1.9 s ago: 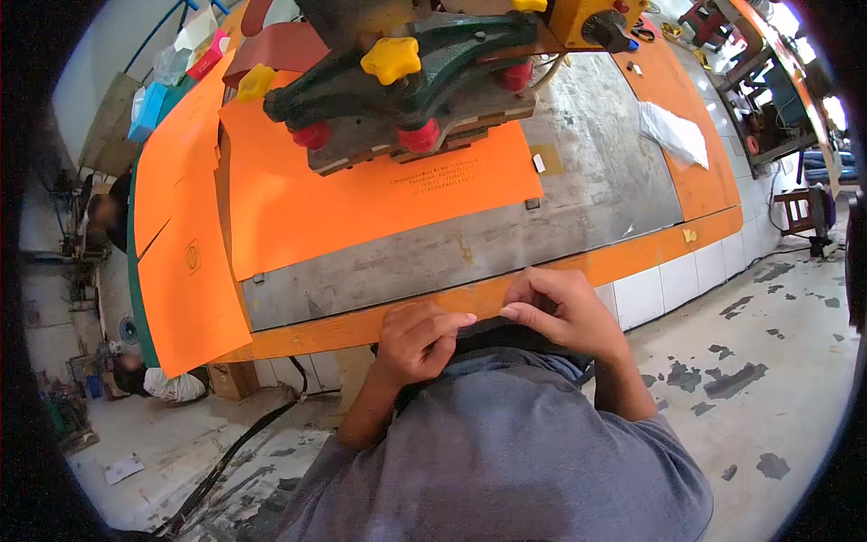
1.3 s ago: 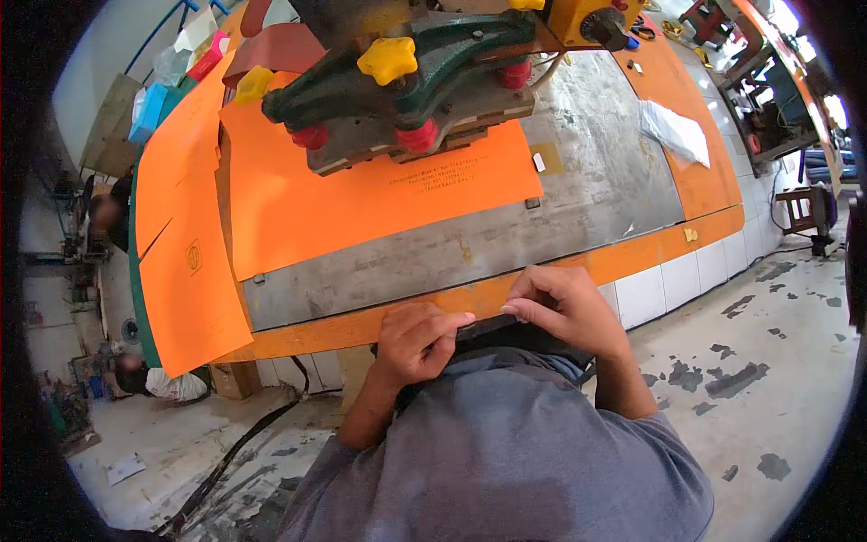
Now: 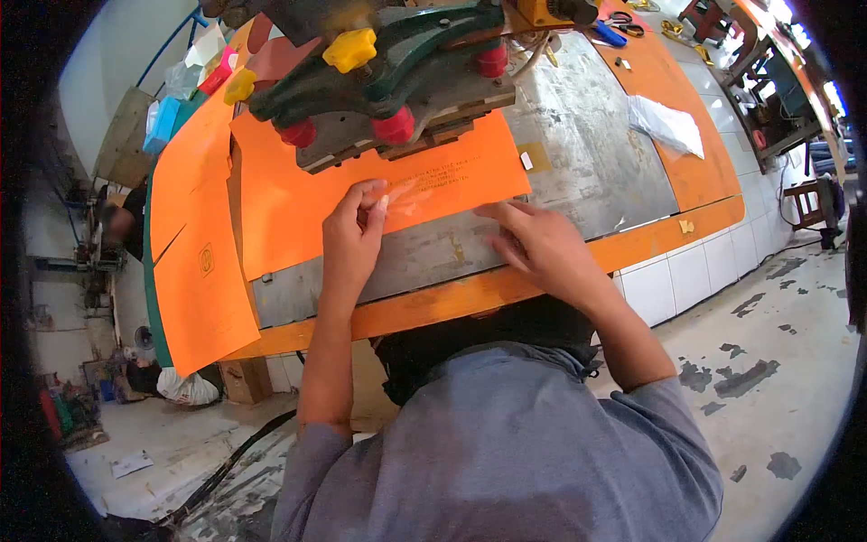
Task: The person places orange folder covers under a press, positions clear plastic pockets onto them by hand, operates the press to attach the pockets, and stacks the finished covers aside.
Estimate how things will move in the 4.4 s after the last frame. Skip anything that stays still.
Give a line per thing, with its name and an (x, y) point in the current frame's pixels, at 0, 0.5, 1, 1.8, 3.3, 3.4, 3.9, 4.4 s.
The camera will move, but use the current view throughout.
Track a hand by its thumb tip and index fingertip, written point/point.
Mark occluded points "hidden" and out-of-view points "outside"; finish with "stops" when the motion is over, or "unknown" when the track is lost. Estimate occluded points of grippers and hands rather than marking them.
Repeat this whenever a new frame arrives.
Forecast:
clear plastic pocket: (421, 199) (424, 174) (428, 163) (432, 160) (427, 160) stops
left hand: (383, 203)/(381, 185) (398, 202)/(393, 181) (405, 202)/(398, 167) (407, 198)/(402, 164) (403, 201)/(394, 164) (401, 201)/(393, 165) (398, 201)/(383, 166) (396, 203)/(383, 166)
right hand: (492, 235)/(487, 209) (462, 221)/(463, 178) (451, 211)/(459, 164) (450, 206)/(463, 160) (452, 205)/(463, 161) (451, 205)/(462, 160) stops

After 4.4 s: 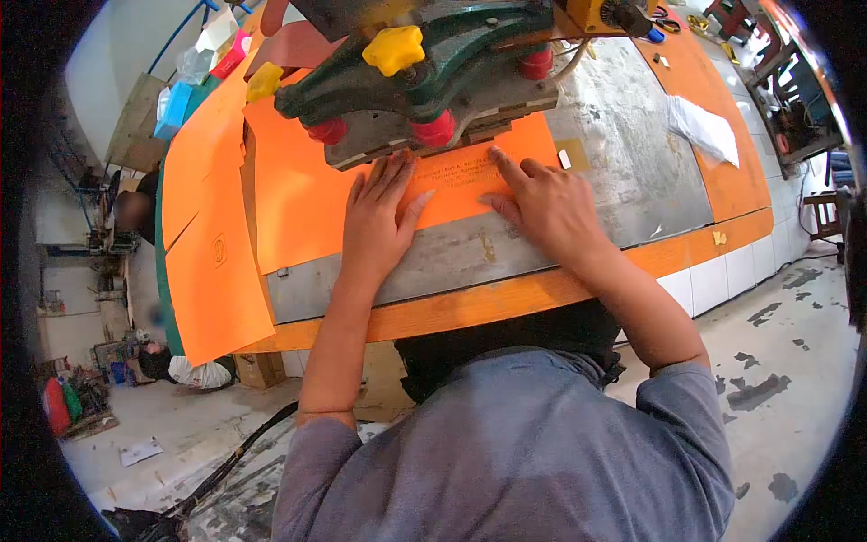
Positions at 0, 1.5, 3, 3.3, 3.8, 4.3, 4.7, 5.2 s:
left hand: (423, 197)/(409, 157) (419, 192)/(409, 158) (443, 269)/(427, 267) (443, 285)/(420, 287) (449, 291)/(424, 295) (452, 291)/(431, 292) stops
right hand: (488, 199)/(497, 148) (487, 204)/(494, 160) (504, 271)/(527, 273) (488, 302)/(513, 308) (488, 303)/(517, 313) stops

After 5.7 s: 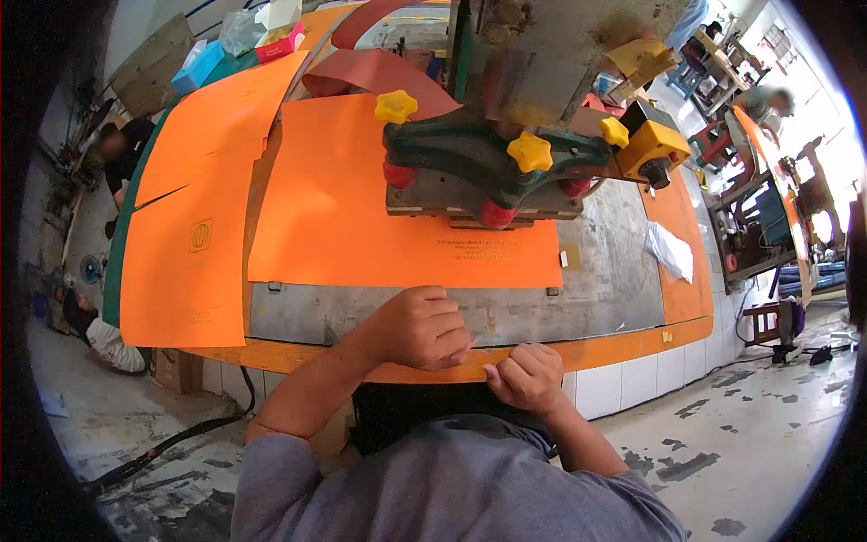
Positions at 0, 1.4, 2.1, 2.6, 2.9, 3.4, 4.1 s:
left hand: (466, 341)/(449, 340) (468, 339)/(445, 339) (467, 340)/(444, 340) (467, 339)/(445, 341) (467, 335)/(445, 337) (472, 306)/(469, 281) (468, 307)/(470, 265)

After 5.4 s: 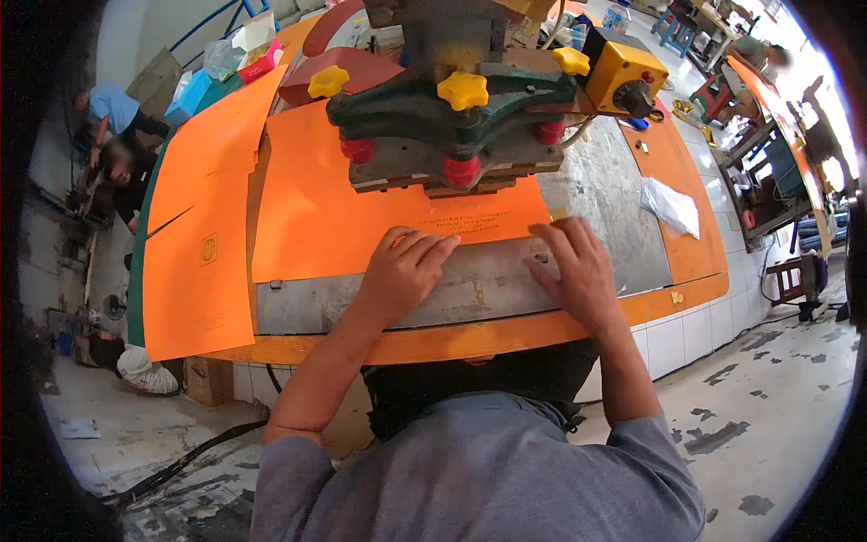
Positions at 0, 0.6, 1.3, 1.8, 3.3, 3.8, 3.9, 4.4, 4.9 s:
orange folder cover with gold print: (390, 198) (391, 197) (387, 199) (401, 258) (394, 261) stops
clear plastic pocket: hidden hidden (458, 206) (461, 280) stops
left hand: (432, 266)/(452, 237) (402, 243)/(410, 224) (391, 248)/(403, 232) (424, 339)/(420, 318) (342, 320)/(333, 330) (402, 297)/(403, 254) (408, 294)/(405, 253) (419, 303)/(429, 279) (421, 309)/(422, 292)
right hand: (532, 262)/(538, 234) (546, 223)/(546, 216) (544, 247)/(543, 234) (540, 333)/(544, 316) (498, 312)/(494, 279) (425, 332)/(429, 327) (431, 412)/(433, 400) (731, 274)/(720, 275) (628, 432)/(595, 420)

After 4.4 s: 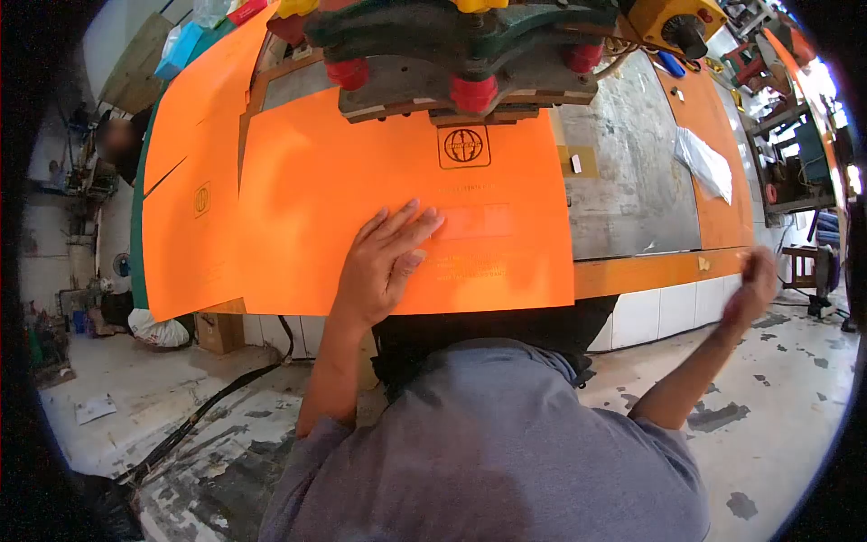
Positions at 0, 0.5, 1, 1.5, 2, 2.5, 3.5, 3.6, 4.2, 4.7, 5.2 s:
orange folder cover with gold print: (400, 198) (400, 198) (399, 203) (407, 204) (421, 191) (386, 125) (399, 133) stops
clear plastic pocket: (473, 221) (473, 221) (458, 218) (468, 221) (507, 206) hidden hidden hidden hidden hidden hidden
left hand: (423, 249)/(435, 219) (425, 255)/(427, 233) (272, 149)/(243, 143) (259, 138)/(245, 146) (255, 136)/(245, 151) (232, 84)/(234, 88) (252, 109)/(248, 104) (253, 112)/(250, 107) (253, 108)/(247, 104) stops
right hand: (761, 253)/(750, 250) (643, 417)/(610, 399) (602, 113)/(582, 97) (575, 96)/(560, 84) (554, 97)/(548, 72) (530, 55)/(530, 30) (537, 64)/(535, 40) (537, 64)/(535, 40) (541, 61)/(536, 38) stops

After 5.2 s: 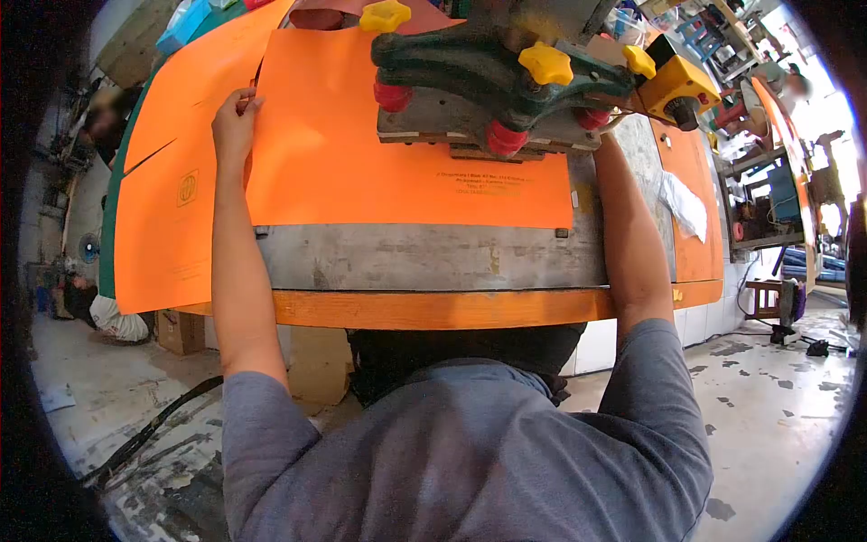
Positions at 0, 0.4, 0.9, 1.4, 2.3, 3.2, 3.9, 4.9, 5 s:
left hand: (259, 95)/(253, 91) (259, 94)/(254, 91) (259, 97)/(254, 92) (260, 97)/(252, 94) (260, 96)/(254, 93) (266, 95)/(258, 83) (380, 147)/(368, 108) (434, 180)/(420, 142) (432, 181)/(419, 143)
right hand: (553, 102)/(549, 81) (553, 104)/(549, 82) (552, 105)/(546, 83) (553, 107)/(547, 86) (560, 117)/(552, 96) (533, 177)/(523, 148) (545, 217)/(549, 179) (522, 224)/(532, 183) (522, 223)/(532, 183)

